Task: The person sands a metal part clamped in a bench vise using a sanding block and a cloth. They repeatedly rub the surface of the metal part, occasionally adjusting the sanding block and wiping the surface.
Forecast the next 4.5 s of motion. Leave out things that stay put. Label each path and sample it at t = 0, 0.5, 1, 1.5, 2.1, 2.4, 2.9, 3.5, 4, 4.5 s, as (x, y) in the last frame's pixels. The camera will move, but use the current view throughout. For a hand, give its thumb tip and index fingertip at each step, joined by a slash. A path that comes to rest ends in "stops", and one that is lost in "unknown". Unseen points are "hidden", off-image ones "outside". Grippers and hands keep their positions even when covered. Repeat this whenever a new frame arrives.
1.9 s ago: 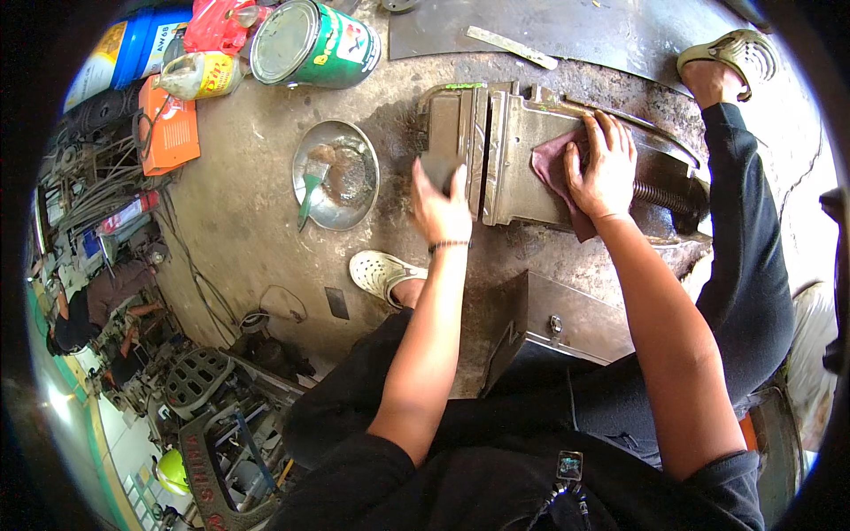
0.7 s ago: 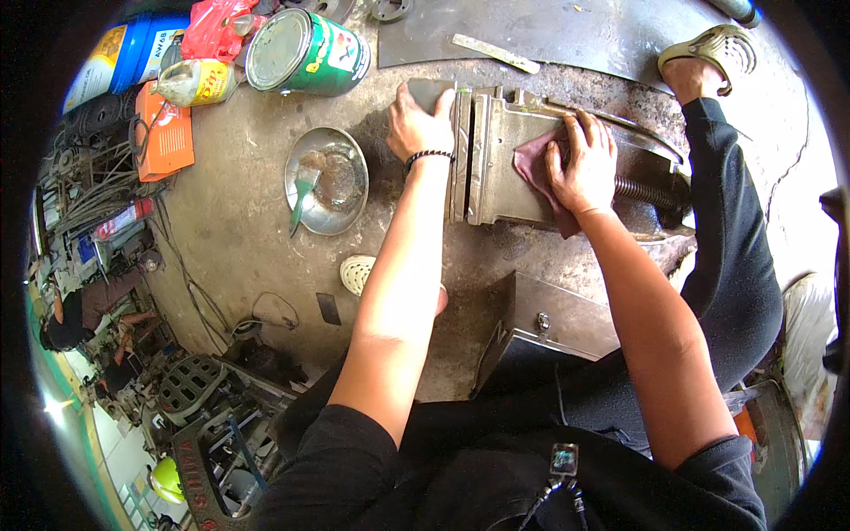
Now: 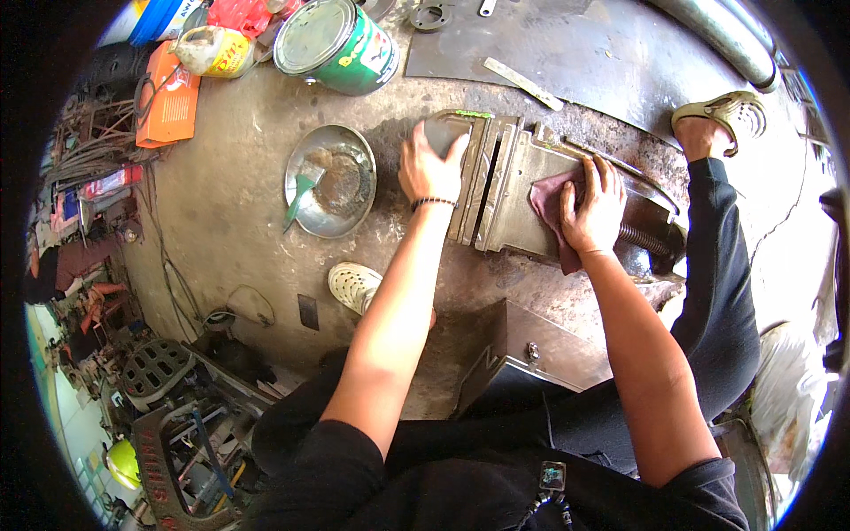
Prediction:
gray sanding block: (444, 137) (430, 191) (437, 170) (446, 141) (433, 181) (448, 125) (434, 175) (426, 209) (441, 126) (433, 161)
left hand: (465, 139)/(416, 124) (453, 189)/(406, 174) (459, 171)/(412, 154) (467, 143)/(419, 125) (457, 183)/(409, 165) (469, 128)/(421, 106) (457, 179)/(411, 158) (447, 207)/(399, 191) (462, 125)/(412, 108) (457, 162)/(407, 137)

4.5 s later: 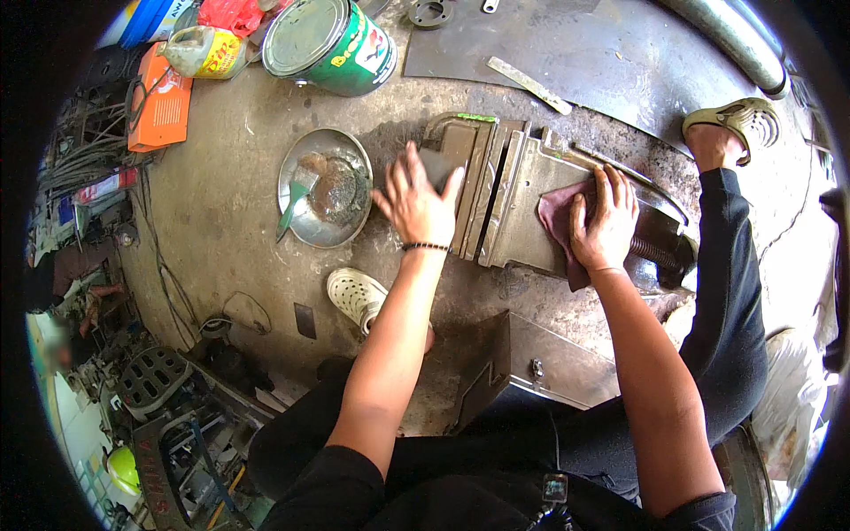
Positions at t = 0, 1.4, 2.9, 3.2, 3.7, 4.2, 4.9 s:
gray sanding block: (433, 169) (437, 182) (454, 133) (448, 127) (446, 125) (449, 124) (436, 146)
left hand: (459, 169)/(405, 142) (457, 181)/(414, 155) (475, 123)/(428, 99) (468, 120)/(423, 97) (467, 119)/(425, 99) (463, 120)/(435, 96) (451, 138)/(424, 118)

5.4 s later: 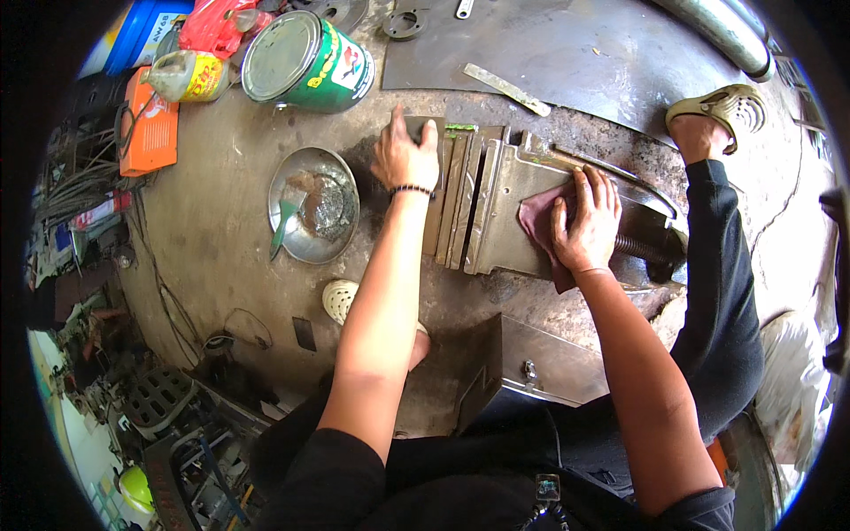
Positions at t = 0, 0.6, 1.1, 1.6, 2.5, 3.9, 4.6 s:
gray sanding block: (418, 133) (422, 160) (426, 142) (422, 174) (415, 174) (432, 143) (433, 149)
left hand: (435, 131)/(397, 109) (436, 151)/(404, 128) (441, 152)/(407, 125) (441, 164)/(408, 139) (432, 170)/(396, 146) (449, 144)/(409, 119) (452, 147)/(408, 123)

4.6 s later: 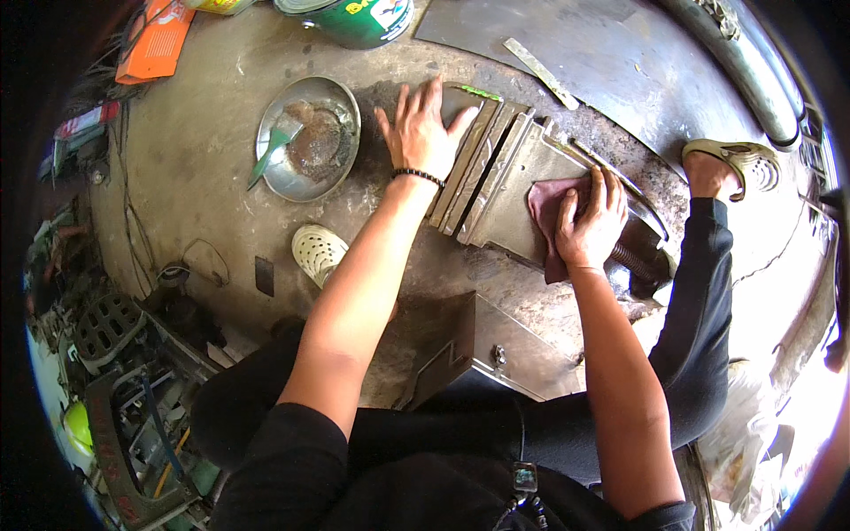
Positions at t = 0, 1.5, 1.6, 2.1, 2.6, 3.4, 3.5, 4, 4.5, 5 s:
gray sanding block: (453, 109) (426, 146) (420, 157) (435, 129) (461, 94) (427, 150) (438, 129) (424, 154) (442, 119) (418, 170)
left hand: (473, 111)/(434, 76) (445, 145)/(409, 112) (439, 157)/(402, 125) (456, 133)/(419, 96) (479, 98)/(442, 62) (446, 154)/(408, 117) (457, 131)/(417, 95) (443, 156)/(405, 120) (460, 123)/(420, 86) (437, 169)/(398, 135)

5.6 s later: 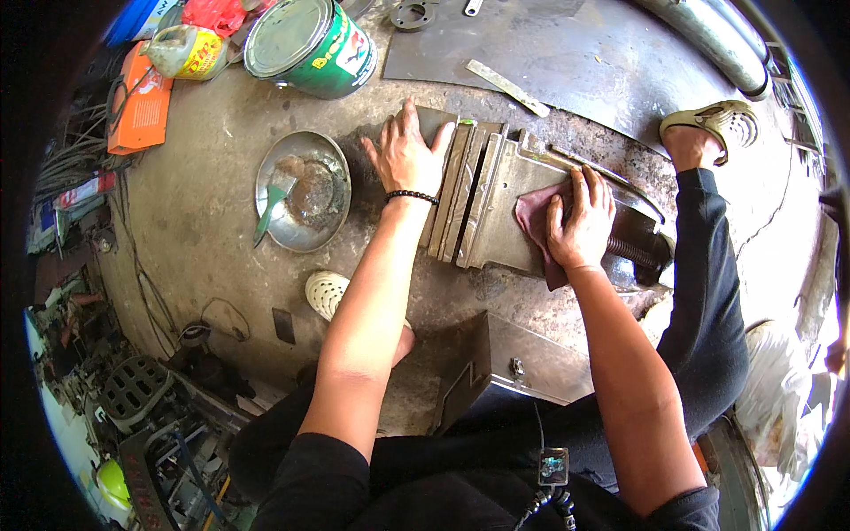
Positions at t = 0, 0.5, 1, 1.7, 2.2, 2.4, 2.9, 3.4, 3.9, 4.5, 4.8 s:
gray sanding block: (430, 127) (405, 209) (410, 172) (410, 181) (416, 149) (403, 204) (405, 207) (411, 182) (419, 159) (428, 126) (408, 201)
left hand: (448, 130)/(404, 100) (425, 208)/(382, 180) (427, 172)/(384, 144) (428, 180)/(386, 151) (434, 153)/(387, 124) (425, 198)/(381, 170) (428, 198)/(382, 169) (430, 178)/(384, 149) (437, 162)/(391, 132) (449, 126)/(400, 97) (428, 200)/(382, 171)

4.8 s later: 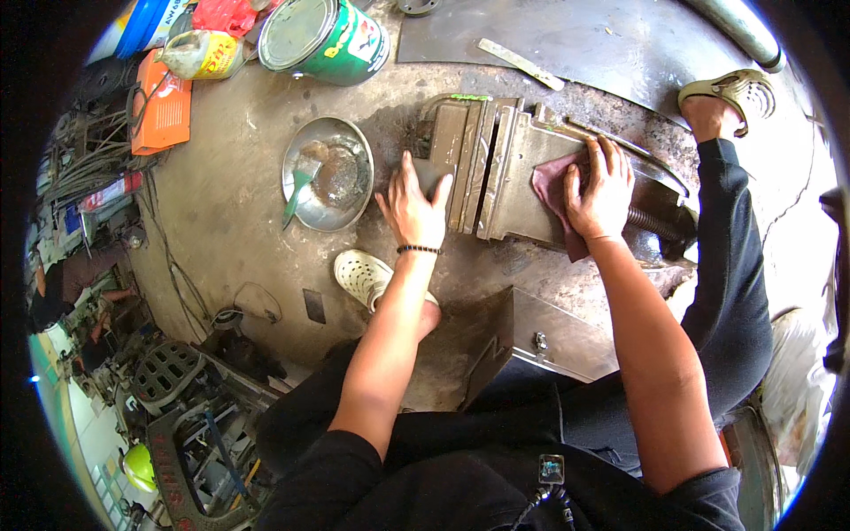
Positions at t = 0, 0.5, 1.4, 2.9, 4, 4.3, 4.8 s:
gray sanding block: (429, 178) (429, 108) (430, 112) (429, 182) (428, 186) (439, 108) (440, 111)
left hand: (449, 176)/(402, 150) (449, 106)/(401, 84) (450, 110)/(402, 85) (450, 176)/(402, 152) (452, 177)/(402, 150) (459, 111)/(406, 86) (462, 110)/(410, 86)

